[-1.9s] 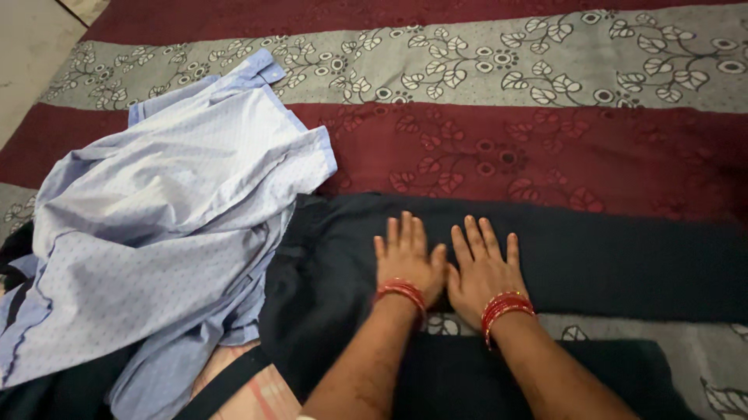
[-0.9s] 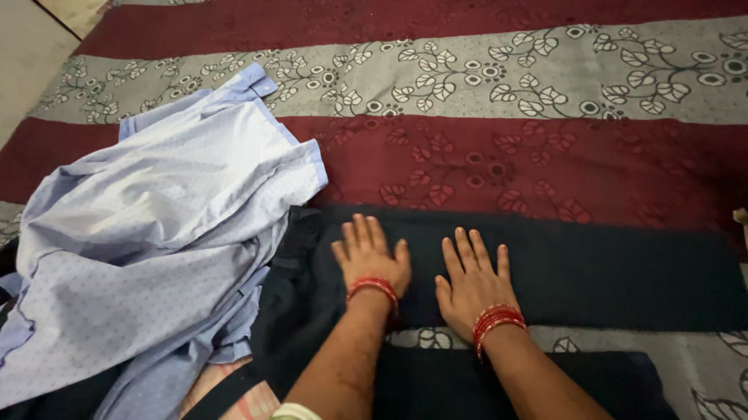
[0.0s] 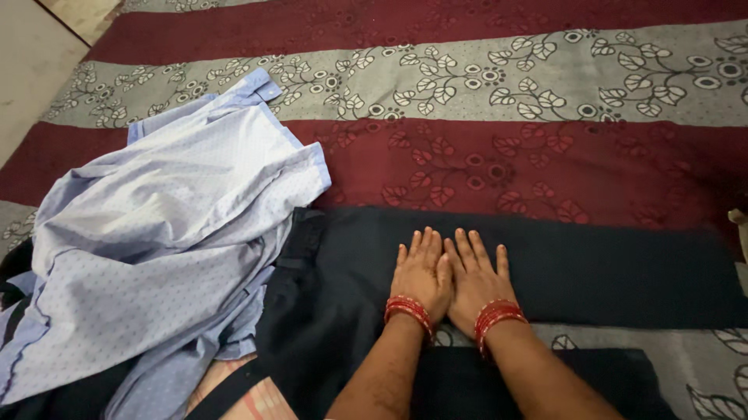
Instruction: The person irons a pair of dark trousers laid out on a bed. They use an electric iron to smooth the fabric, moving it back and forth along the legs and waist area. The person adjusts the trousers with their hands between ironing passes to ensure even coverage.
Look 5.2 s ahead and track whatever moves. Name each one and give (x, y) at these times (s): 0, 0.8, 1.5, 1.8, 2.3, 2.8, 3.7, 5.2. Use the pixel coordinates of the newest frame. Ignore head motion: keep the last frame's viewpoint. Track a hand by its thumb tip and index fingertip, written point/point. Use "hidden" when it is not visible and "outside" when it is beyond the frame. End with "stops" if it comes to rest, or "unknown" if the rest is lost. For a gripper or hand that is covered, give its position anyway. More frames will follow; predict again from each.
left hand: (445, 258)/(434, 232) (459, 264)/(436, 230) (476, 276)/(432, 226) (476, 276)/(432, 226) (479, 267)/(450, 226) (522, 286)/(498, 238) (529, 290)/(498, 241) outside
right hand: (443, 281)/(449, 235) (466, 273)/(483, 229) (509, 280)/(534, 233) (598, 266)/(639, 221) (525, 275)/(549, 229) (592, 277)/(645, 236) outside outside

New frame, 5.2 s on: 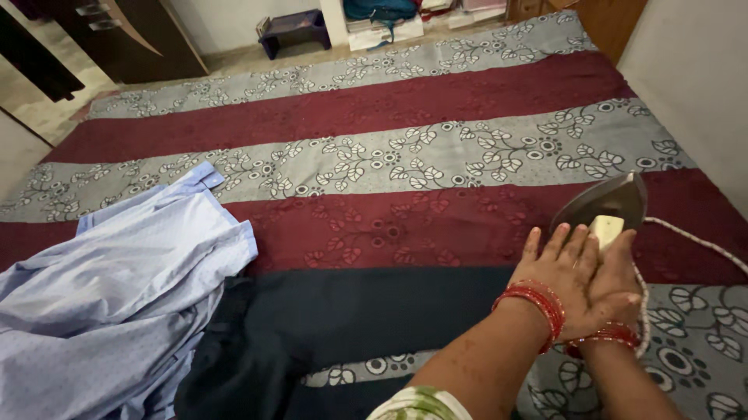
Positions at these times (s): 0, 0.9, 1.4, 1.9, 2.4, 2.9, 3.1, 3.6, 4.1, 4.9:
cream and steel electric iron: (603, 231) (536, 262) (485, 285) (490, 302) (498, 300) (502, 303) (497, 299) (491, 303) (494, 305) (460, 303)
left hand: (627, 301)/(594, 235) (590, 246)/(533, 222) (498, 235)/(480, 248) (527, 263)/(493, 248) (524, 281)/(500, 243) (476, 294)/(460, 264) (468, 316)/(456, 282) (460, 318)/(449, 282) (459, 329)/(447, 291) (443, 327)/(434, 293)
right hand: (635, 233)/(586, 235) (537, 231)/(542, 215) (481, 244)/(491, 216) (491, 284)/(498, 242) (501, 278)/(519, 245) (507, 272)/(521, 245) (504, 266)/(517, 239) (503, 279)/(516, 256) (510, 291)/(535, 272) (476, 278)/(488, 257)

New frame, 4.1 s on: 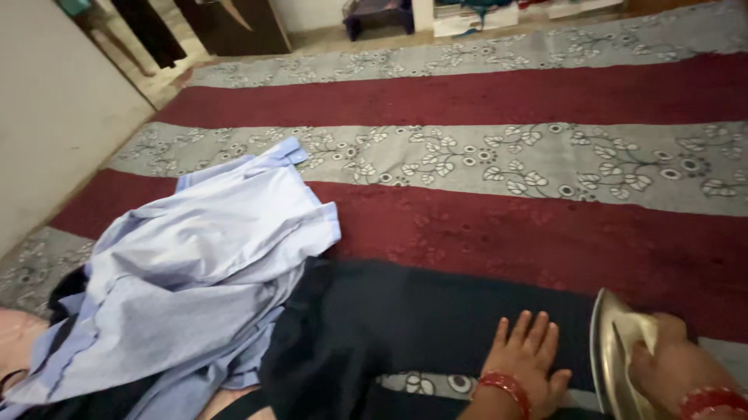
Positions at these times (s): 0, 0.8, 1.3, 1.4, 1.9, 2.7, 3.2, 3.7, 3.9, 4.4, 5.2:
cream and steel electric iron: (631, 362) (594, 357) (587, 350) (583, 348) (586, 350) (565, 353) (556, 329) (544, 322) (540, 324) (511, 329) (501, 344)
left hand: (568, 374)/(552, 324) (549, 369)/(536, 324) (548, 363)/(527, 316) (547, 364)/(526, 316) (545, 363)/(524, 315) (536, 357)/(514, 310) (521, 350)/(509, 308) (476, 338)/(459, 298) (481, 345)/(466, 303) (467, 331)/(453, 290) (462, 331)/(453, 299)
right hand: (635, 340)/(670, 323) (597, 319)/(612, 294) (587, 315)/(594, 289) (583, 312)/(590, 288) (593, 319)/(590, 291) (581, 330)/(578, 295) (564, 297)/(565, 273) (539, 269)/(558, 266) (536, 271)/(560, 264) (506, 275)/(533, 268) (492, 296)/(516, 286)

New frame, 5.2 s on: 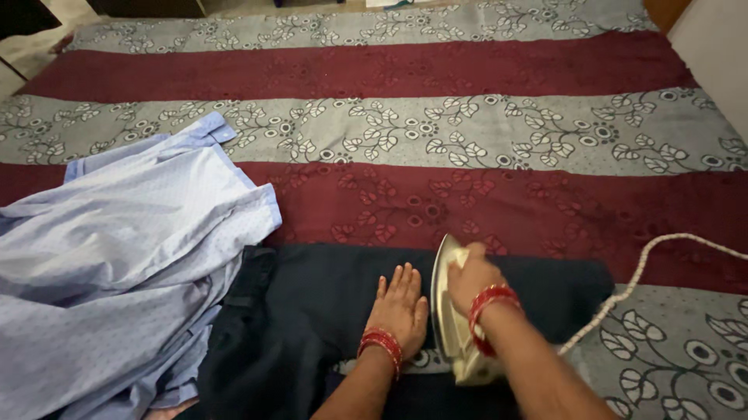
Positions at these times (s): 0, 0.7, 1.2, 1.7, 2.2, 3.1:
cream and steel electric iron: (462, 309) (450, 310) (445, 318) (436, 299) (428, 304) (415, 301)
left hand: (423, 301)/(412, 270) (413, 288)/(394, 258) (413, 288)/(397, 259) (412, 290)/(398, 261) (399, 299)/(389, 268) (388, 292)/(376, 263)
right hand: (451, 264)/(472, 252) (439, 265)/(461, 256) (441, 293)/(447, 241) (434, 273)/(440, 230) (423, 278)/(429, 233) (403, 280)/(413, 232)

